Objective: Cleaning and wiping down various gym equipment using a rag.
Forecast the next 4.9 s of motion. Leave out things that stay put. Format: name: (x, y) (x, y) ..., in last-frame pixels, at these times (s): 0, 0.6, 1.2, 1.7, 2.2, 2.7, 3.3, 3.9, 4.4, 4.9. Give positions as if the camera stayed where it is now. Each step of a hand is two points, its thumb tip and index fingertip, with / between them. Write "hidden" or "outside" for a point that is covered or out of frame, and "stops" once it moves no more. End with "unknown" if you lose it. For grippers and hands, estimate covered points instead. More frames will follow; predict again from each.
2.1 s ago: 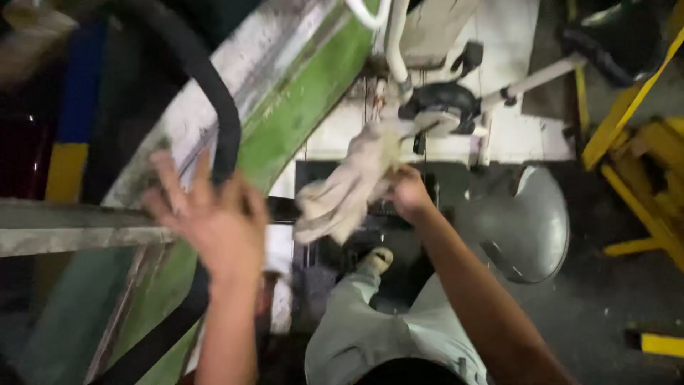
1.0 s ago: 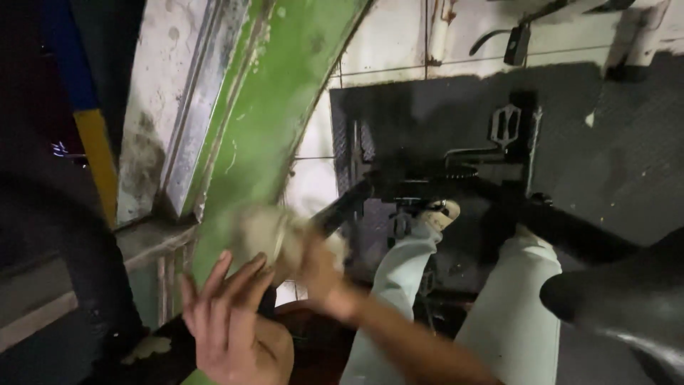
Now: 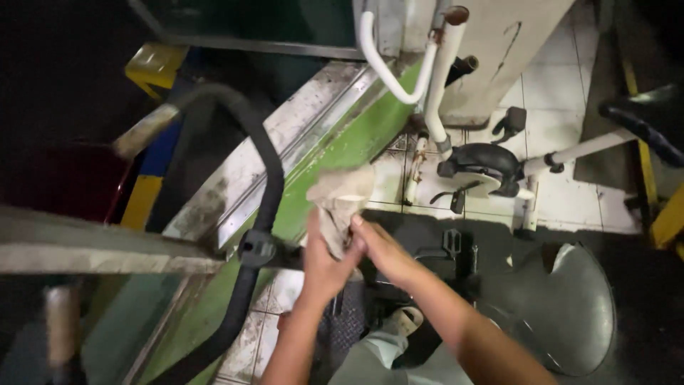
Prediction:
dirty off-white rag: (340, 201) (158, 113) (157, 102) (191, 149) (222, 99) (266, 173) (239, 258) (207, 354) (115, 288) (96, 308)
left hand: (360, 240)/(325, 203) (213, 150)/(162, 107) (167, 95)/(142, 106) (211, 153)/(214, 140) (254, 91)/(250, 86) (297, 180)/(281, 162) (261, 285)/(253, 251) (216, 379)/(120, 348) (65, 382)/(47, 360) outside
right hand: (363, 213)/(348, 226) (264, 272)/(264, 226) (265, 279)/(267, 228) (263, 276)/(268, 227) (264, 279)/(261, 228) (267, 274)/(267, 226) (262, 274)/(261, 225) (243, 318)/(232, 290) (79, 323)/(81, 311) (95, 333)/(101, 291)

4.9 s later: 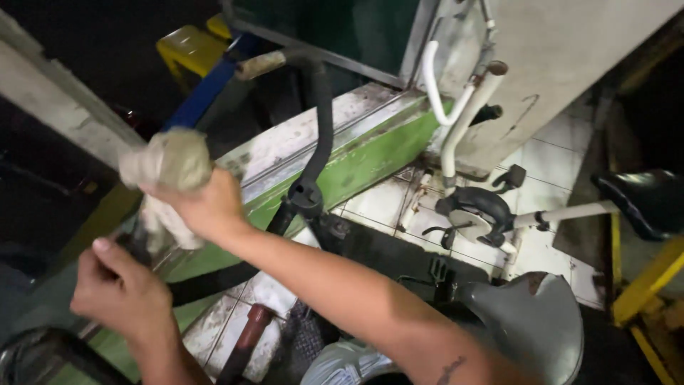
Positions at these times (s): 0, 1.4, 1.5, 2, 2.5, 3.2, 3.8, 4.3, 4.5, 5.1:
dirty off-white rag: (168, 176) (570, 331) (591, 327) outside outside (635, 233) (619, 204) (570, 203) (599, 202) (512, 217)
right hand: (162, 195)/(174, 165) (613, 373)/(621, 353) outside outside outside (673, 259)/(665, 256) (656, 233)/(631, 233) (622, 213)/(621, 216) (638, 216)/(637, 218) (651, 215)/(657, 219)

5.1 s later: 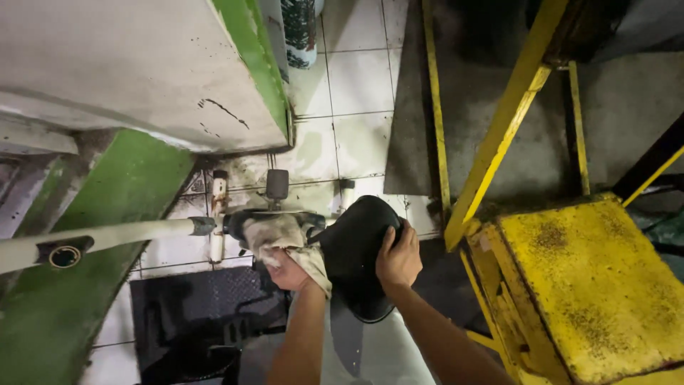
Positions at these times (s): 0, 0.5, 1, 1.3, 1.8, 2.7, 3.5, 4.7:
dirty off-white rag: (283, 246) (291, 235) (289, 292) (314, 277) (315, 279) (310, 279) (309, 275) (249, 267)
left hand: (277, 244)/(274, 248) (288, 231)/(266, 247) (291, 299)/(268, 298) (347, 275)/(286, 285) (349, 277)/(285, 285) (346, 275)/(280, 288) (346, 270)/(279, 288) (274, 239)/(270, 243)
right hand: (391, 226)/(405, 218) (388, 224)/(403, 216) (375, 231)/(390, 223) stops

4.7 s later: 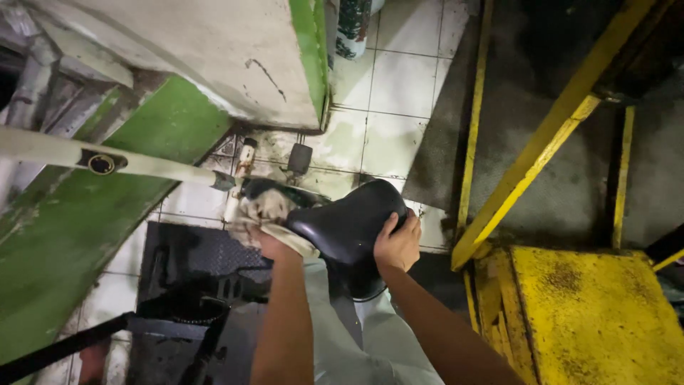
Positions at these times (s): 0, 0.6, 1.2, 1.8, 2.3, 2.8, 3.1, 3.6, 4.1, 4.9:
dirty off-white rag: (269, 219) (253, 220) (154, 147) (109, 165) (275, 199) (357, 240) (364, 232) (402, 210) (359, 201) (270, 201)
left hand: (299, 199)/(293, 203) (240, 225)/(251, 238) (142, 157)/(119, 145) (107, 183)/(101, 171) (267, 221)/(288, 197) (306, 194)/(307, 179) (376, 246)/(372, 196) (433, 214)/(420, 175) (380, 183)/(371, 171) (284, 198)/(276, 191)
right hand: (395, 214)/(412, 210) (404, 212)/(422, 216) (433, 214)/(448, 214) (178, 179)/(179, 147) (287, 187)/(280, 184) (359, 243)/(396, 205) (405, 253)/(423, 238) (371, 265)/(410, 248) (352, 263)/(431, 249) (342, 262)/(423, 245)

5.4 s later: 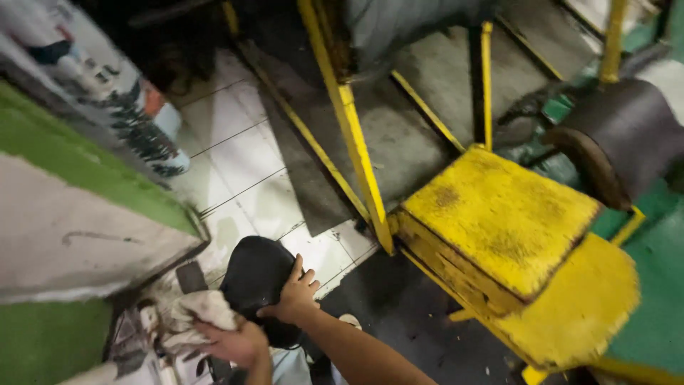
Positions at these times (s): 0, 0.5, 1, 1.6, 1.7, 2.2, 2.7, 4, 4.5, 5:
dirty off-white rag: (190, 319) (211, 336) (195, 340) (285, 271) (288, 265) (271, 255) (276, 253) (310, 287) (236, 293) (252, 277)
left hand: (236, 311)/(195, 321) (191, 336)/(187, 333) (173, 339)/(191, 343) (263, 290)/(268, 270) (260, 281)/(268, 269) (260, 283)/(241, 257) (255, 283)/(244, 259) (253, 282)/(244, 258) (236, 287)/(234, 270) (263, 295)/(247, 272)
right hand: (260, 315)/(305, 253) (273, 299)/(316, 242) (275, 292)/(316, 235) (287, 281)/(299, 255) (293, 268)/(303, 244) (254, 269)/(253, 241) (262, 237)/(278, 225) (302, 305)/(312, 279) (255, 294)/(247, 262) (286, 275)/(290, 248)

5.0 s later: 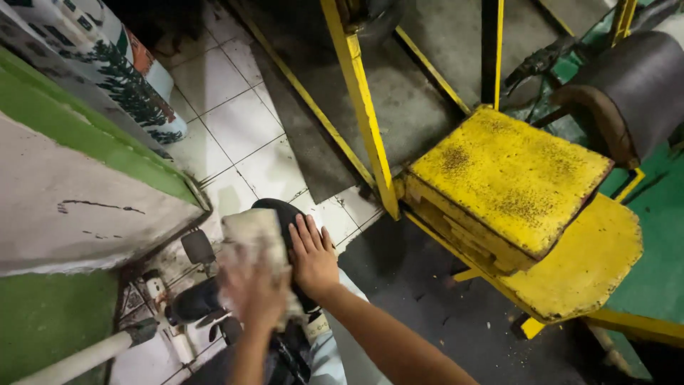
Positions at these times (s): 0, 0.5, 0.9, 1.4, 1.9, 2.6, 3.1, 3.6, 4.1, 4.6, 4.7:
dirty off-white rag: (254, 257) (266, 232) (218, 291) (232, 317) (264, 299) (298, 317) outside (240, 286) (264, 224) (331, 202) (358, 177)
left hand: (267, 274)/(249, 251) (277, 203)/(246, 197) (231, 271)/(223, 277) (244, 295)/(239, 308) (253, 296)/(247, 301) (277, 310)/(270, 300) (63, 368)/(27, 366) (199, 269)/(199, 248) (265, 289)/(224, 222) (246, 224)/(231, 224) (244, 211)/(230, 218)
right hand: (291, 253)/(292, 224) (294, 251)/(294, 226) (298, 253)/(295, 226) (306, 253)/(303, 228) (302, 252)/(301, 219) (294, 280)/(280, 273) (214, 313)/(202, 293) (236, 263)/(243, 229) (240, 258)/(264, 203) (354, 192)/(362, 194) (377, 162)/(377, 168)

